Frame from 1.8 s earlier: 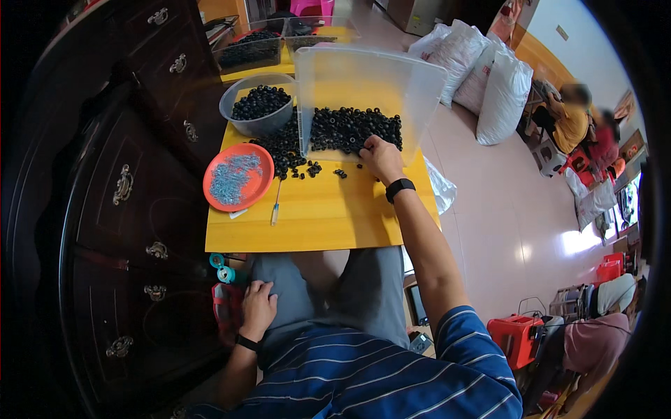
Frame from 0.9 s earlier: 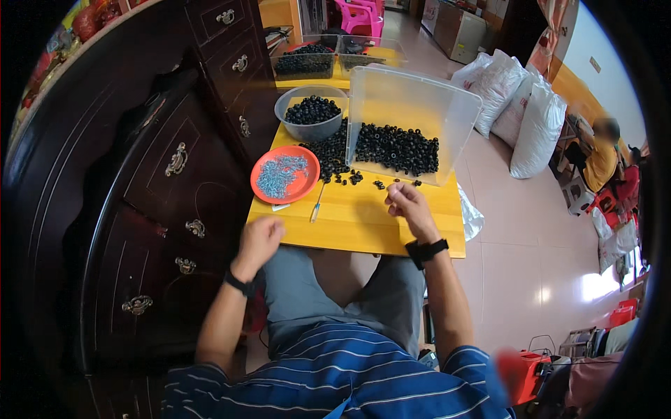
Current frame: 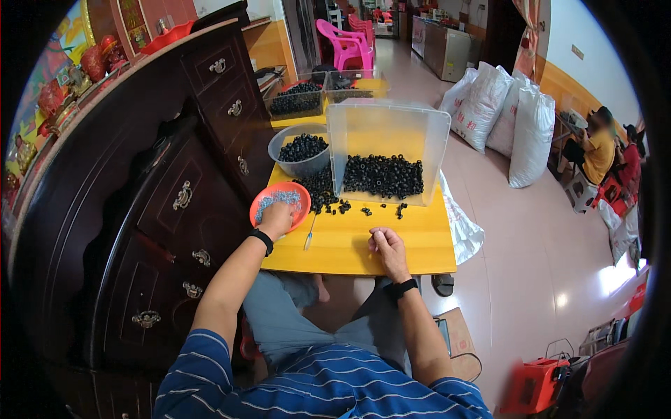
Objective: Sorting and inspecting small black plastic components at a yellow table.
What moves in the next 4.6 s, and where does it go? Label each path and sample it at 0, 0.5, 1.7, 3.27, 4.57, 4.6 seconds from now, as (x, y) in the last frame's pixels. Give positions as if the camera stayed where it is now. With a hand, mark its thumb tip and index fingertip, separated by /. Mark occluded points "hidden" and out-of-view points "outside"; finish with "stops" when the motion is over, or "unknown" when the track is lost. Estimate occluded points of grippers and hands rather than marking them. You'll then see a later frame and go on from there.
left hand: (290, 217)/(290, 217) (293, 210)/(292, 212) (364, 233)/(365, 232) (339, 243)/(341, 249) (329, 236)/(330, 238) (328, 235)/(329, 238)
right hand: (376, 232)/(371, 232) (380, 233)/(374, 232) (384, 235)/(375, 236) (346, 240)/(345, 245) (338, 239)/(337, 243) (337, 239)/(336, 243)

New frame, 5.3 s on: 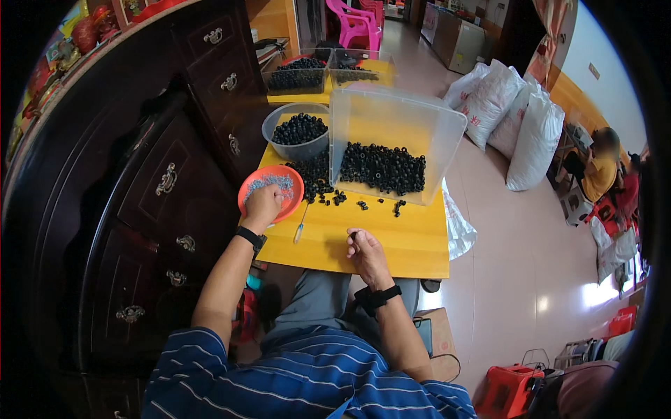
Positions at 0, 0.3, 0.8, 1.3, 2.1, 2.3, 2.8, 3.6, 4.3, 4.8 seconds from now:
black plastic ring: (353, 236) (354, 236) (363, 239) (357, 241) (358, 245) (359, 244) (363, 244) (383, 237) (380, 237) (364, 243)
small black plastic insert: (365, 207) (365, 207) (365, 207) (365, 207) (365, 207) (365, 207) (365, 207) (362, 207) (359, 224) (356, 239)
small metal pin: hidden (305, 206) (356, 239) (354, 240) hidden hidden hidden hidden hidden hidden
left hand: (278, 195)/(276, 196) (304, 208)/(303, 207) (349, 239)/(350, 238) (350, 238)/(351, 235) (353, 243)/(355, 240) (353, 242)/(355, 239) (359, 244)/(359, 239) (360, 210)/(362, 204) (355, 219)/(355, 215) (353, 242)/(355, 235)
right hand: (361, 230)/(349, 231) (362, 233)/(351, 232) (371, 239)/(363, 233) (360, 243)/(357, 235) (360, 246)/(356, 241) (364, 244)/(358, 239) (367, 244)/(363, 239) (389, 239)/(382, 229) (386, 238)/(380, 230) (373, 244)/(365, 238)

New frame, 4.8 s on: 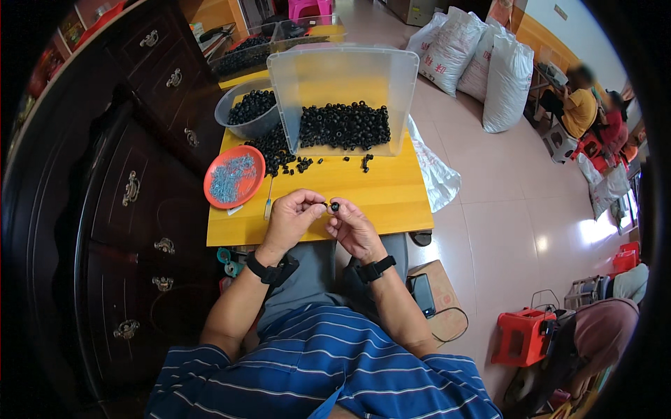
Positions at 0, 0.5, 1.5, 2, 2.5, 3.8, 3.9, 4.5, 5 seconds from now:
black plastic ring: (334, 206) (328, 215) (325, 205) (325, 207) (320, 209) (316, 213) stops
small black plastic insert: (324, 203) (321, 216) (310, 208) (311, 209) (312, 211) hidden hidden hidden hidden
left hand: (322, 207)/(322, 200) (321, 217)/(321, 213) (308, 211)/(308, 207) (299, 207)/(300, 201) (309, 216)/(307, 209) (312, 220)/(308, 213) stops
right hand: (344, 206)/(335, 201) (336, 214)/(330, 211) (332, 206)/(323, 203) (333, 208)/(324, 203) (330, 209)/(322, 204) (324, 212)/(318, 208) stops

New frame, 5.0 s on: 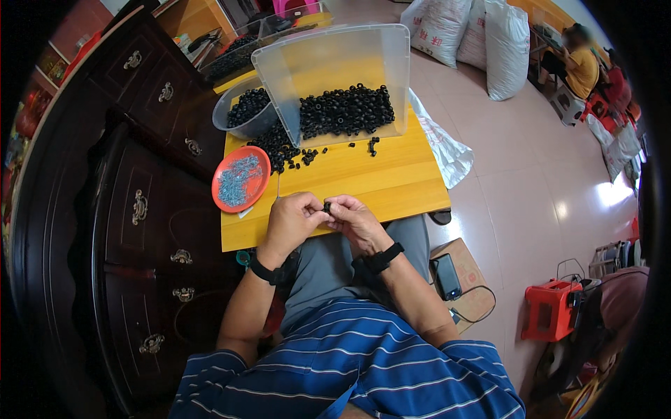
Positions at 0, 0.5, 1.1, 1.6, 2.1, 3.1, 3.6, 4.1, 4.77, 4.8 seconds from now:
left hand: (324, 214)/(318, 210) (326, 220)/(321, 216) (327, 215)/(319, 211) (324, 215)/(318, 211) (327, 212)/(321, 213) (332, 216)/(325, 213) (330, 214)/(325, 208) (335, 223)/(335, 213) (333, 225)/(331, 217) (333, 224)/(330, 217)
right hand: (335, 203)/(329, 201) (334, 209)/(330, 206) (336, 204)/(330, 202) (342, 203)/(334, 196) (343, 201)/(335, 200) (341, 205)/(334, 202) (339, 203)/(332, 200) (341, 208)/(340, 204) (337, 210)/(340, 210) (336, 210)/(340, 210)

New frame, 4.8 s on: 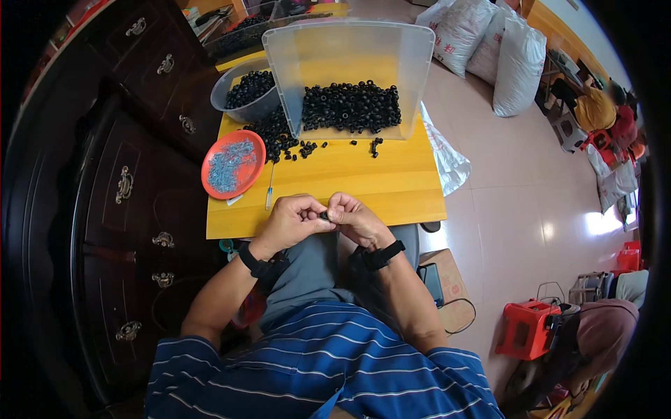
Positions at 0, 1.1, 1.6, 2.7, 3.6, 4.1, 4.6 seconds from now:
black plastic ring: (324, 216) (315, 220) (296, 232) (311, 221) hidden hidden hidden
left hand: (325, 223)/(323, 215) (317, 225)/(311, 218) (297, 236)/(290, 229) (315, 234)/(312, 218) (231, 164)/(230, 158) (249, 173)/(250, 170) (246, 174)/(247, 175)
right hand: (331, 210)/(334, 210) (322, 213)/(327, 213) (304, 223)/(311, 224) (321, 213)/(322, 214) (450, 410)/(442, 398) (354, 194)/(354, 187) (380, 158)/(385, 152)

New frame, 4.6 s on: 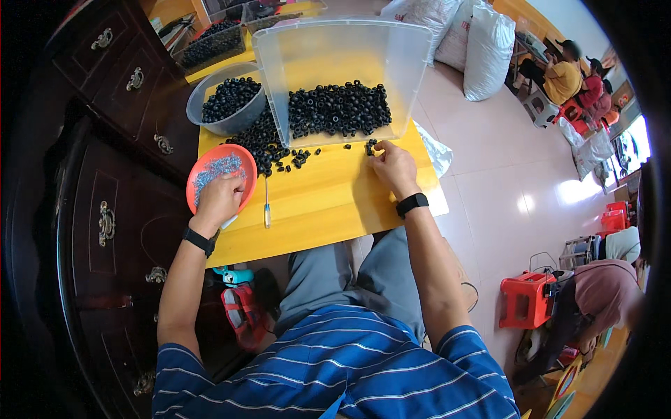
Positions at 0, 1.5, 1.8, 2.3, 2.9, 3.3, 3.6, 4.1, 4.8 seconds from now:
black plastic ring: hidden hidden (303, 154) (303, 154) (303, 154) (299, 178) (298, 189) (342, 225) (380, 219)
small metal pin: hidden hidden hidden hidden (303, 212) (307, 231) (304, 230) (328, 214) hidden
left hand: (236, 191)/(238, 192) (229, 189)/(230, 187) (231, 188)/(234, 182) (279, 211)/(278, 199) (299, 216)/(298, 212) (304, 234)/(303, 234) (302, 233)/(301, 233) (324, 217)/(325, 215) (329, 214)/(329, 208)
right hand: (374, 158)/(377, 151) (352, 133)/(353, 126) (353, 143)/(353, 132) (289, 210)/(282, 221) (307, 204)/(306, 214) (315, 180)/(314, 172) (317, 186)/(318, 178) (335, 217)/(337, 207) (336, 218)/(338, 209)

